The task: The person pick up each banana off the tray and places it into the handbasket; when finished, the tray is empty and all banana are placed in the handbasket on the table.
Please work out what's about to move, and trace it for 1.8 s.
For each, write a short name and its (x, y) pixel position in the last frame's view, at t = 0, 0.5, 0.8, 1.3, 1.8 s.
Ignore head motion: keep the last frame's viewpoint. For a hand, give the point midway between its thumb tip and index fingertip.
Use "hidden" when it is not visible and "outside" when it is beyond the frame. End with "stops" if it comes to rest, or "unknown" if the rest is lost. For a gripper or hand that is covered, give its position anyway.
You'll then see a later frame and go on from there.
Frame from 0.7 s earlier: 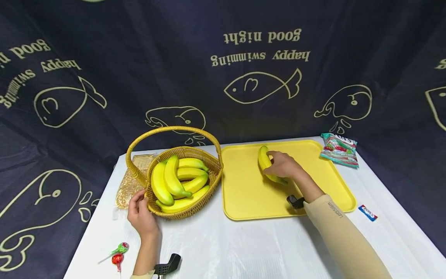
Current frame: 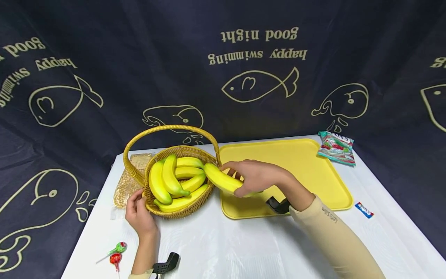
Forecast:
yellow banana: (227, 183) (191, 174) (183, 171) stops
right hand: (228, 182) (186, 172) (180, 163) stops

